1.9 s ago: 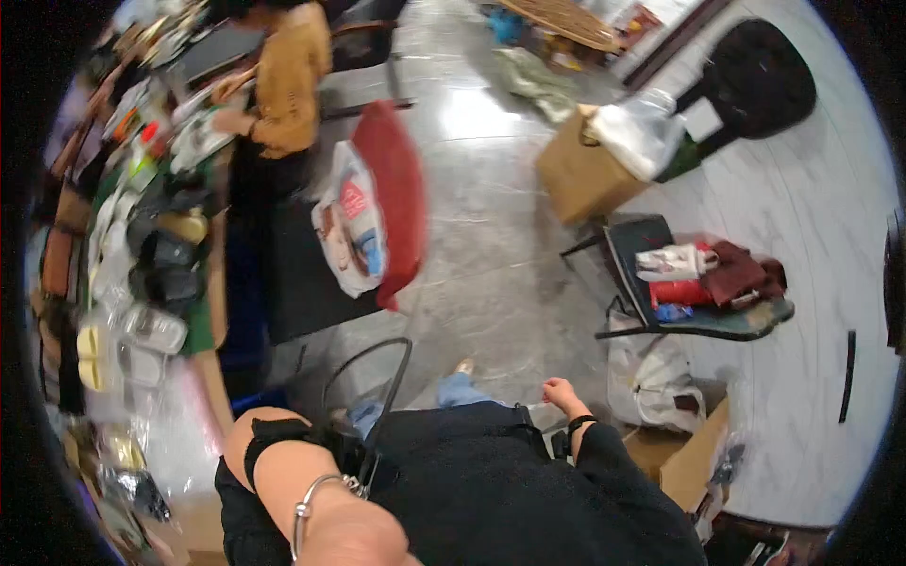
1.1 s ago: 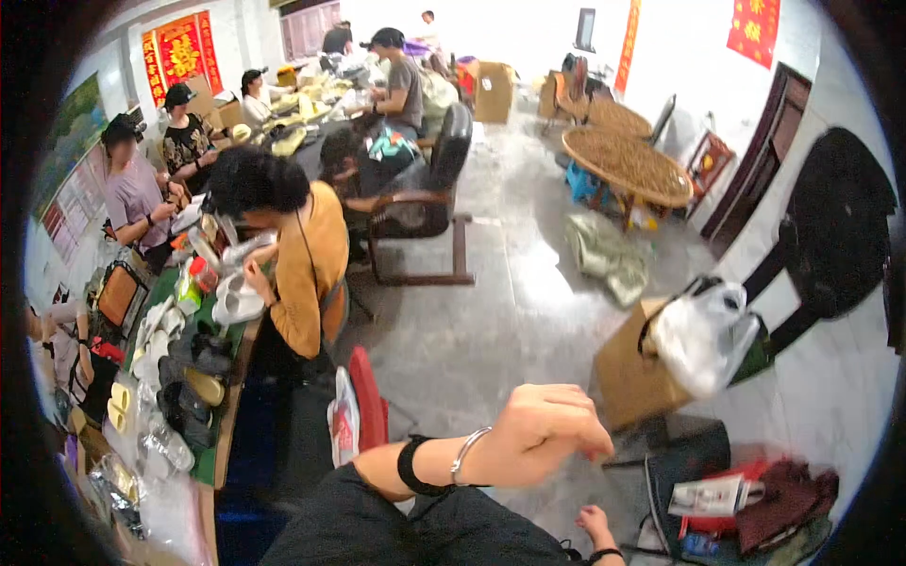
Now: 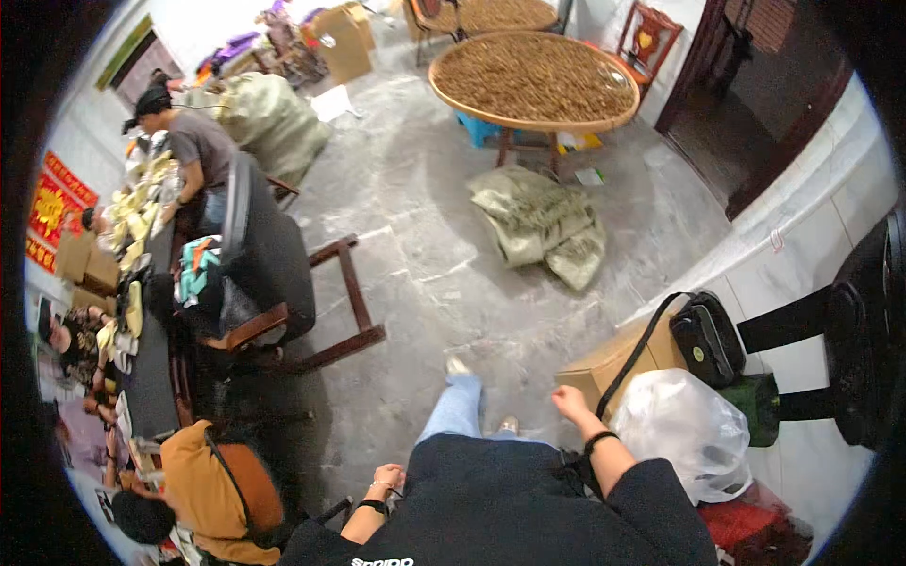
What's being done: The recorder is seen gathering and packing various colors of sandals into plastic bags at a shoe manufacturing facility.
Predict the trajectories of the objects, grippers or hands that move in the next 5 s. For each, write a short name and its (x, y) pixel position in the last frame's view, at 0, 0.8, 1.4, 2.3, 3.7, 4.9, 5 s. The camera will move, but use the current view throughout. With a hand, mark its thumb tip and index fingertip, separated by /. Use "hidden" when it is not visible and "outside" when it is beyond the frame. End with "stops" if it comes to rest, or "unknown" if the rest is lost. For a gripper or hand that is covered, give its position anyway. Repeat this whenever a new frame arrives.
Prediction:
green woven sack with frayed edge: (521, 212) (521, 212) (521, 212) (510, 203) (453, 209) (424, 210) (424, 208)
green woven sack: (566, 243) (566, 243) (566, 243) (566, 243) (566, 243) (553, 192) (552, 191)
left hand: (399, 470)/(404, 468) (390, 289)/(395, 291) (441, 307)/(448, 316) (426, 303)/(420, 297) (457, 248)/(446, 244) (406, 187)/(406, 191) (405, 183)/(405, 187)
right hand: (554, 396)/(556, 393) (513, 239)/(513, 237) (493, 223)/(492, 222) (483, 212)/(490, 213) (571, 254)/(578, 256) (572, 219)/(577, 227) (573, 220)/(577, 229)

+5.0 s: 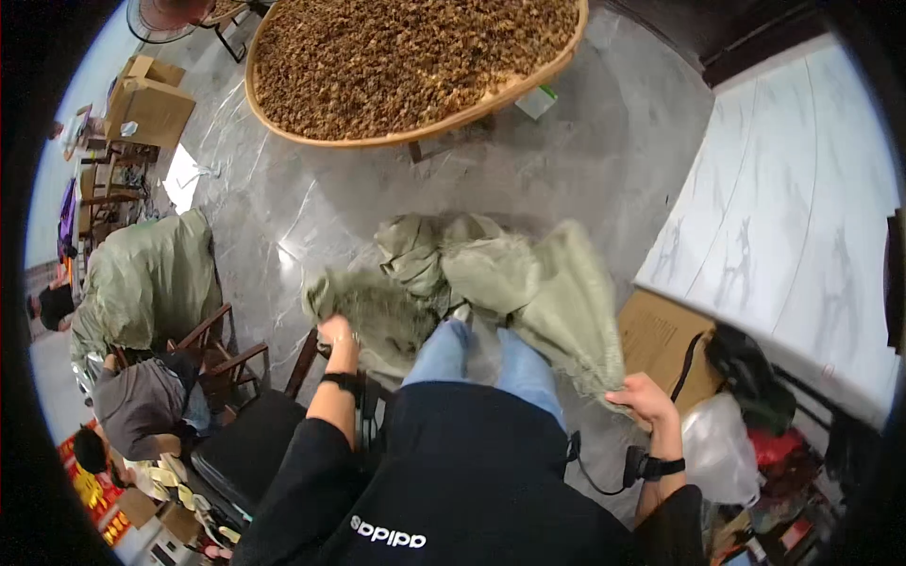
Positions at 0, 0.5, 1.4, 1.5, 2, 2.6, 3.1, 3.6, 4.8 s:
green woven sack with frayed edge: (368, 311) (306, 284) (340, 214) (390, 234) (530, 301) (590, 494) (623, 493) (647, 515) (666, 514)
green woven sack: (545, 294) (577, 400) (565, 488) (561, 494) (545, 553) outside outside outside outside
left hand: (327, 311)/(330, 311) (237, 264)/(236, 267) (279, 180)/(275, 172) (331, 222)/(328, 217) (544, 285)/(541, 289) (609, 513)/(610, 509) (624, 512)/(626, 511) (673, 525)/(671, 520) (683, 533)/(684, 521)
right hand: (604, 400)/(608, 401) (604, 504)/(608, 501) (532, 522)/(532, 519) (529, 524)/(528, 521) outside outside outside outside outside

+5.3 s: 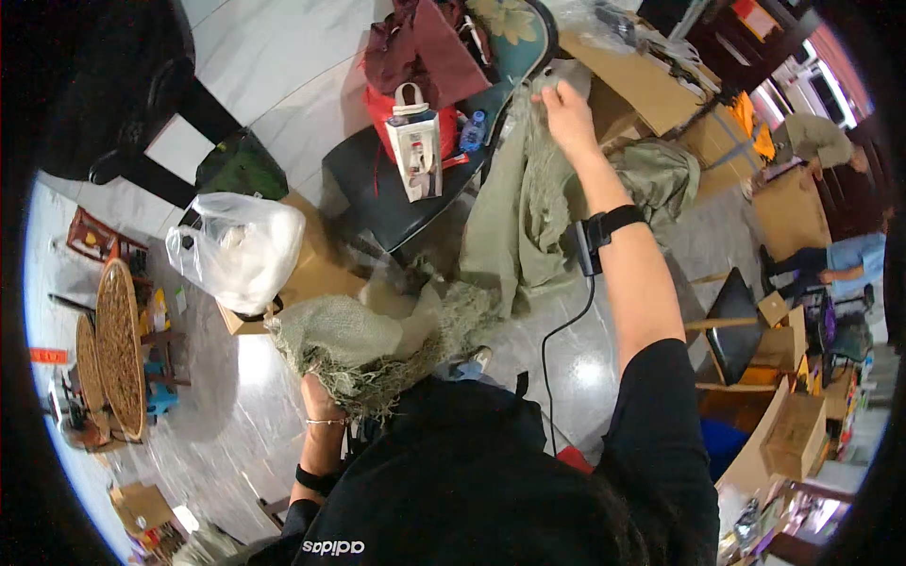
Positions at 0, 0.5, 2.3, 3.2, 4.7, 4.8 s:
green woven sack with frayed edge: (371, 342) (327, 258) (759, 380) (750, 426) (809, 357) (775, 373)
green woven sack: (521, 205) (483, 224) (750, 221) stops
left hand: (315, 352)/(329, 338) (287, 256)/(305, 241) (694, 359)/(727, 297) (784, 426)/(790, 410) (852, 385)/(860, 402) (831, 348)/(852, 358)
right hand: (545, 88)/(551, 101) (522, 152)/(535, 156) unknown

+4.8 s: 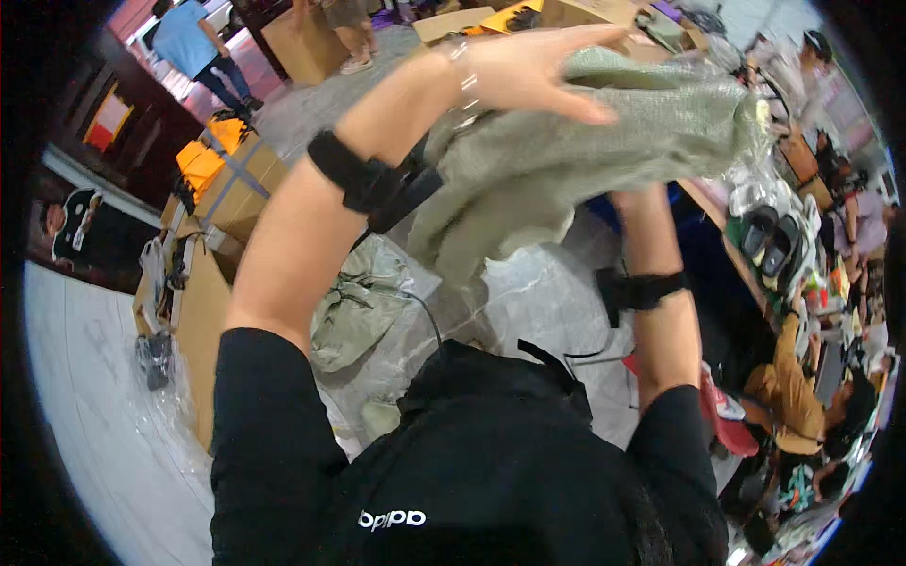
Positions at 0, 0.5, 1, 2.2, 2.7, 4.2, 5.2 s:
green woven sack with frayed edge: (573, 156) (645, 180) (566, 232) (580, 296) (595, 301) (632, 267) (626, 221)
left hand: (601, 117)/(614, 29) (505, 273)/(511, 264) (570, 122)/(585, 123) (590, 236)/(589, 231) (562, 216)/(582, 208) (675, 191)/(686, 201) (550, 154)/(543, 155)
right hand: (587, 159)/(592, 132) (737, 248)/(734, 235) (609, 259)/(609, 253) (632, 270)/(622, 269) (645, 286)/(665, 280) (609, 304)/(628, 273) (715, 230)/(708, 222)

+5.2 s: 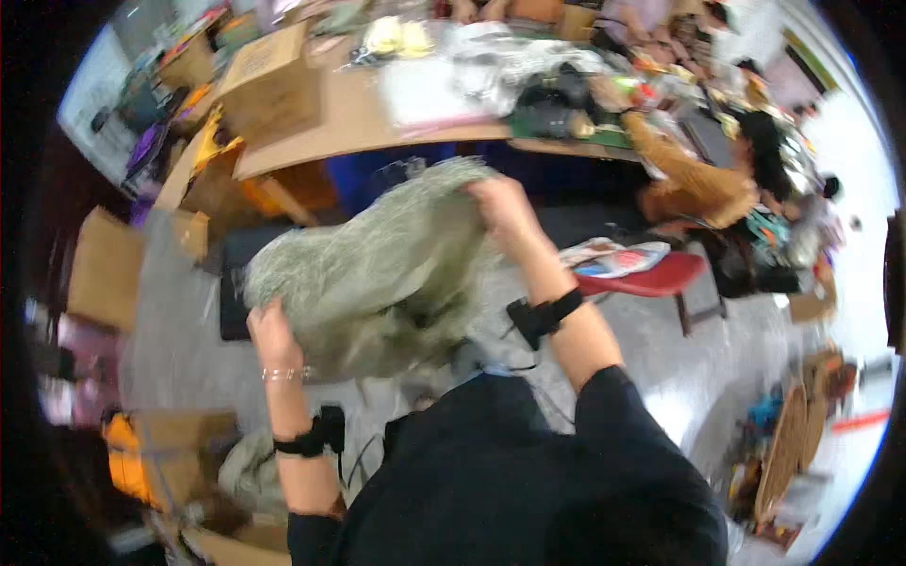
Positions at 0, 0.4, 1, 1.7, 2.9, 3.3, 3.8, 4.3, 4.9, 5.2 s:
green woven sack with frayed edge: (379, 276) (402, 288) (413, 195) (389, 167) (269, 245) (245, 246) (257, 231) (253, 205) (257, 208) (249, 213)
left hand: (275, 294)/(276, 290) (393, 256)/(374, 207) (362, 144)/(346, 135) (335, 146)/(338, 142) (228, 262)/(233, 251) (235, 254)/(238, 250) (231, 230)/(242, 228) (232, 212)/(241, 210) (238, 212)/(239, 214) (230, 223)/(229, 223)
right hand: (466, 188)/(453, 187) (386, 223)/(381, 212) (431, 151)/(425, 147) (421, 127)/(413, 130) (259, 180)/(256, 198) (238, 183)/(229, 190) (270, 203)/(261, 208) (253, 181)/(244, 199) (239, 192)/(239, 205) (233, 195)/(231, 209)

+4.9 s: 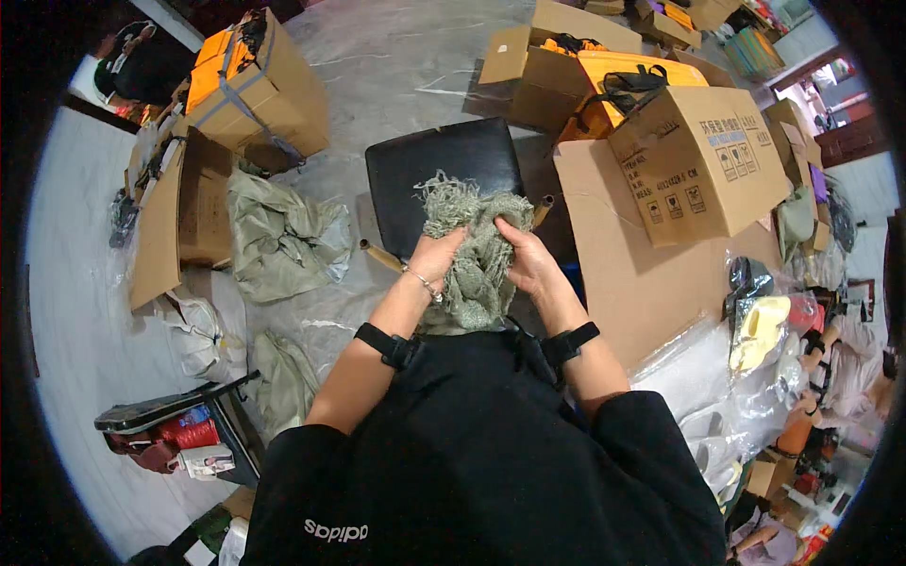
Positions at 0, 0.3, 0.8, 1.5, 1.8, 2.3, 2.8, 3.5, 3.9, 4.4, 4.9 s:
green woven sack with frayed edge: (474, 255) (461, 247) (465, 262) (483, 269) (524, 237) (533, 228) (535, 227) (517, 228) (459, 266) (402, 259) (407, 261)
left hand: (465, 222)/(472, 214) (447, 213)/(454, 202) (478, 242)/(479, 223) (492, 252)/(496, 240) (535, 210)/(523, 205) (540, 199)/(525, 196) (539, 203)/(532, 205) (491, 207)/(480, 212) (377, 247)/(382, 253) (323, 256)/(331, 234) (354, 230)/(368, 230)
right hand: (495, 219)/(481, 215) (483, 215)/(465, 212) (490, 223)/(486, 213) (500, 253)/(498, 242) (544, 212)/(547, 207) (547, 200)/(553, 200) (550, 205)/(555, 203) (564, 225)/(585, 213) (436, 273)/(432, 249) (382, 230)/(361, 190) (386, 202)/(384, 207)

